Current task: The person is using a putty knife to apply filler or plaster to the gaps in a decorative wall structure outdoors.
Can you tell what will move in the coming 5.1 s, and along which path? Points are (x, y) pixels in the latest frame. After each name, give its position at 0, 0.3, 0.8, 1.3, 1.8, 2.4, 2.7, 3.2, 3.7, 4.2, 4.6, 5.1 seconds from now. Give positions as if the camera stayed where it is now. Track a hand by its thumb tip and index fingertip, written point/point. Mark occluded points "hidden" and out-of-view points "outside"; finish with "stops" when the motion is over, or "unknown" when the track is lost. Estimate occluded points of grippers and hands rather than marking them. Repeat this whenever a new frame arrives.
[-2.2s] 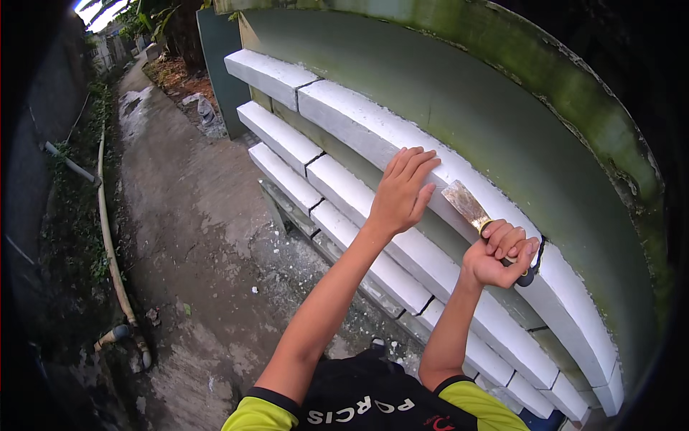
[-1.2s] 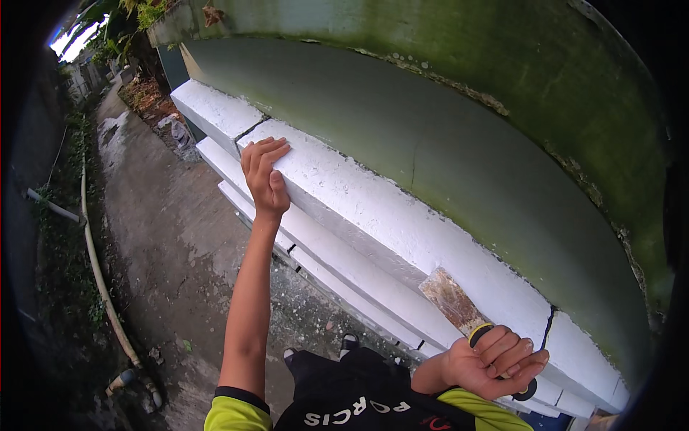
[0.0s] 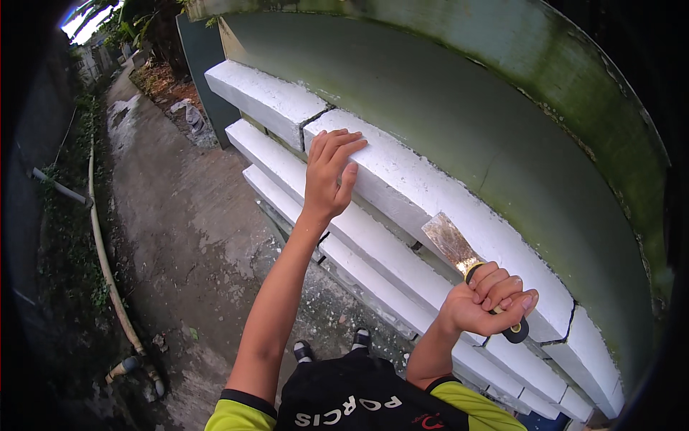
putty knife with black and yellow handle: (473, 272) (438, 226) (405, 212) (393, 202) (389, 198) (363, 179) (352, 173) (338, 156) (321, 156) (338, 164) (332, 164) (362, 312)
left hand: (354, 165)/(362, 146) (355, 160)/(363, 143) (351, 156)/(362, 144) (356, 210)/(341, 171) (295, 148)/(277, 120) (305, 119)/(312, 109) (304, 119)/(310, 108) (297, 118)/(309, 108) stops
right hand: (530, 297)/(508, 300) (495, 240)/(475, 250) (454, 220)/(440, 232) (440, 198)/(424, 216) (436, 203)/(422, 219) (404, 187)/(399, 200) (391, 181)/(386, 193) (368, 149)/(370, 167) (339, 151)/(345, 170) (371, 155)/(366, 175) (364, 157)/(362, 176) (355, 311)/(363, 322)

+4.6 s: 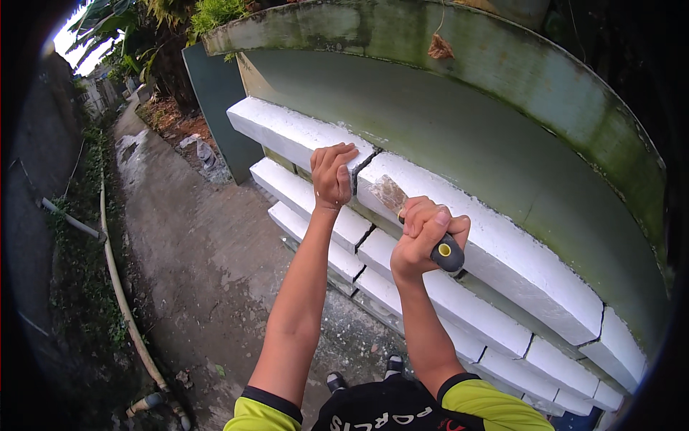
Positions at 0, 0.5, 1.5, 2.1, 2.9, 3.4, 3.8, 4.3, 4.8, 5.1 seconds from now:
putty knife with black and yellow handle: (409, 215) (428, 346) (507, 369) (598, 335) (558, 319) (558, 295) (547, 291) (454, 231) (389, 215) (381, 216)
left hand: (345, 163)/(355, 153) (346, 162)/(357, 150) (416, 239)/(421, 198) (361, 305)/(357, 284) (392, 259)/(401, 236) (420, 220)/(423, 195) (430, 222)/(432, 200) (347, 156)/(351, 146) (336, 157)/(349, 149) (337, 158)/(350, 150)
right hand: (442, 209)/(437, 225) (422, 346)/(429, 355) (508, 383)/(514, 372) (589, 364)/(587, 365) (539, 356)/(538, 353) (557, 329)/(547, 330) (544, 310)/(534, 319) (403, 267)/(429, 262) (334, 250)/(349, 243) (326, 243)/(350, 243)

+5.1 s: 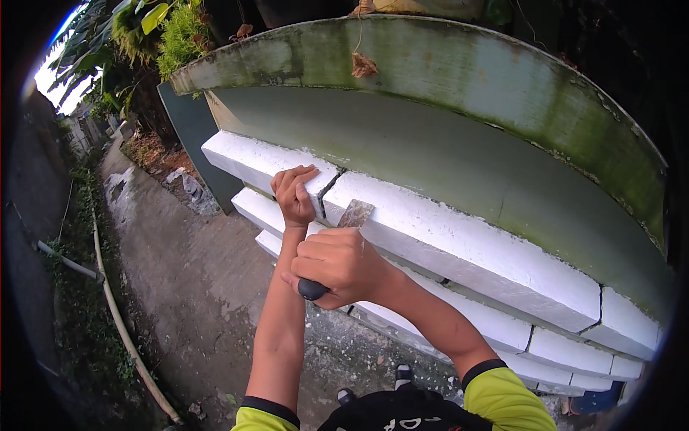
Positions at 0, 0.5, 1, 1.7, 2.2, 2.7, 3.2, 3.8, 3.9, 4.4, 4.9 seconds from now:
putty knife with black and yellow handle: (341, 237) (366, 205) (324, 220) (327, 227) (384, 213) (381, 263) (456, 253) (463, 381) (466, 383) (524, 366) (561, 369)
right hand: (292, 269)/(314, 267) (317, 225)/(333, 230) (273, 248)/(294, 249) (275, 253)/(295, 255) (337, 231)/(356, 236) (328, 303)/(354, 308) (417, 276)/(430, 288) (481, 385)/(472, 376) (476, 381)/(469, 376) (548, 383)/(535, 370) (573, 385)/(573, 377)

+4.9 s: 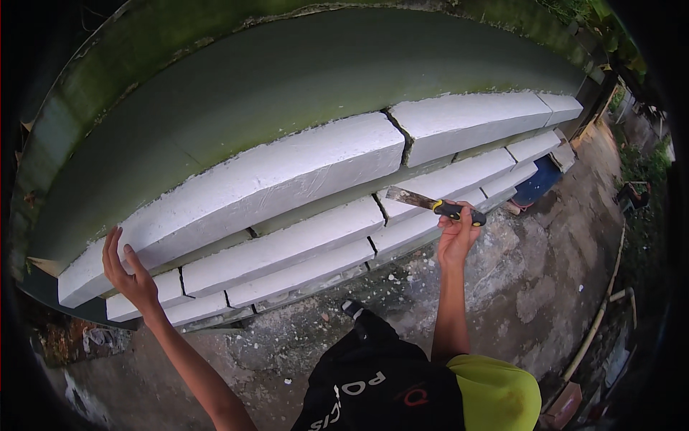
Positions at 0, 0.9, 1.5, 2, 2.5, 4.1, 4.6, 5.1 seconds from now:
putty knife with black and yellow handle: (437, 206) (433, 176) (444, 176) (456, 183) (392, 184) (339, 188) (303, 207) (272, 225)
left hand: (124, 247)/(117, 230) (157, 248)/(155, 224) (157, 247)/(156, 224) (157, 247)/(156, 225) (160, 245)/(159, 224) (164, 241)/(163, 223) stops
right hand: (466, 208)/(460, 201) (465, 174)/(456, 167) (477, 175)/(468, 168) (491, 185)/(478, 179) (423, 180)/(421, 171) (379, 186)/(381, 175) (329, 205)/(342, 192) (289, 231)/(321, 205)

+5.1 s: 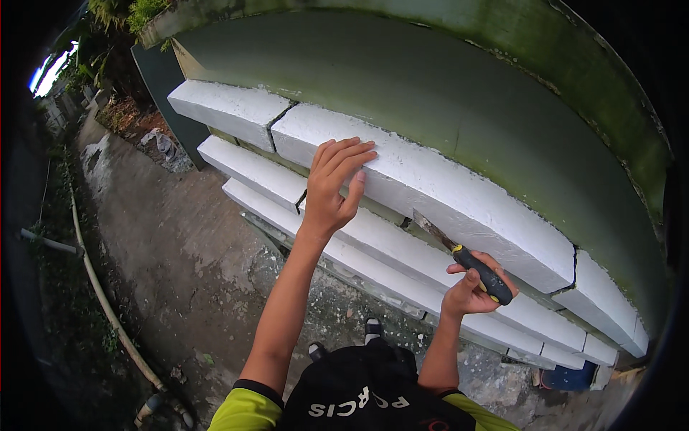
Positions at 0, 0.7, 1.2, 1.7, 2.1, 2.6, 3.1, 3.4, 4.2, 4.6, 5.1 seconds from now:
putty knife with black and yellow handle: (459, 251) (432, 242) (376, 209) (335, 182) (321, 172) (347, 187) (378, 211) (401, 219) (529, 326) (531, 313) (522, 308)
left hand: (360, 174)/(371, 156) (364, 174)/(369, 165) (291, 236)/(296, 225) (275, 292)/(281, 287) (265, 288)/(271, 284) (272, 288)/(277, 286) (278, 287)/(284, 286) (286, 283)/(292, 282) (311, 276)/(315, 275) (319, 266)/(323, 264) (311, 271)/(315, 266)
right hand: (473, 271)/(499, 273) (435, 261)/(476, 267) (384, 227)/(421, 231) (334, 198)/(370, 210) (323, 186)/(360, 203) (337, 212)/(389, 209) (391, 236)/(430, 239) (425, 241)/(458, 242) (539, 338)/(542, 339) (547, 328)/(555, 326) (536, 323)/(542, 317)

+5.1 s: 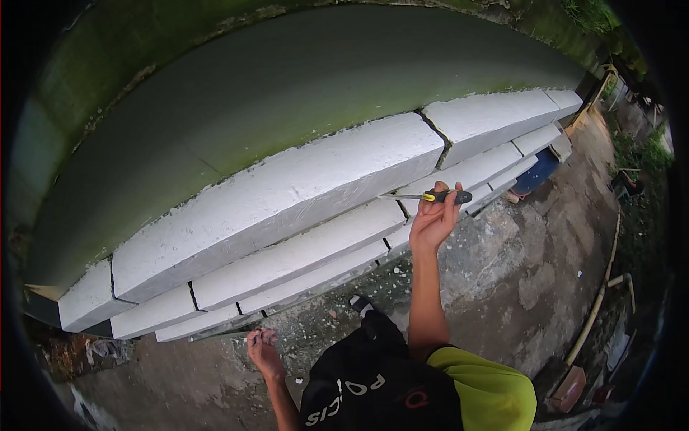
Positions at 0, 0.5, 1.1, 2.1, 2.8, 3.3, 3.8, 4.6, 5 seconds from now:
putty knife with black and yellow handle: (428, 196) (416, 203) (358, 225) (322, 233) (246, 258) (202, 274) (268, 297) (440, 274) (465, 192)
left hand: (257, 339)/(255, 333) (257, 352)/(257, 346) (262, 354)/(263, 349) (255, 384)/(253, 379) (241, 394)/(241, 390) (240, 393)/(240, 390) (241, 398)/(229, 394) (152, 284)/(145, 259) (153, 286)/(145, 261)
right hand: (453, 195)/(455, 183) (442, 203)/(443, 191) (394, 221)/(394, 204) (349, 232)/(338, 224) (273, 256)/(264, 253) (226, 271)/(218, 266) (279, 288)/(285, 283) (438, 306)/(470, 294) (485, 198)/(499, 196)

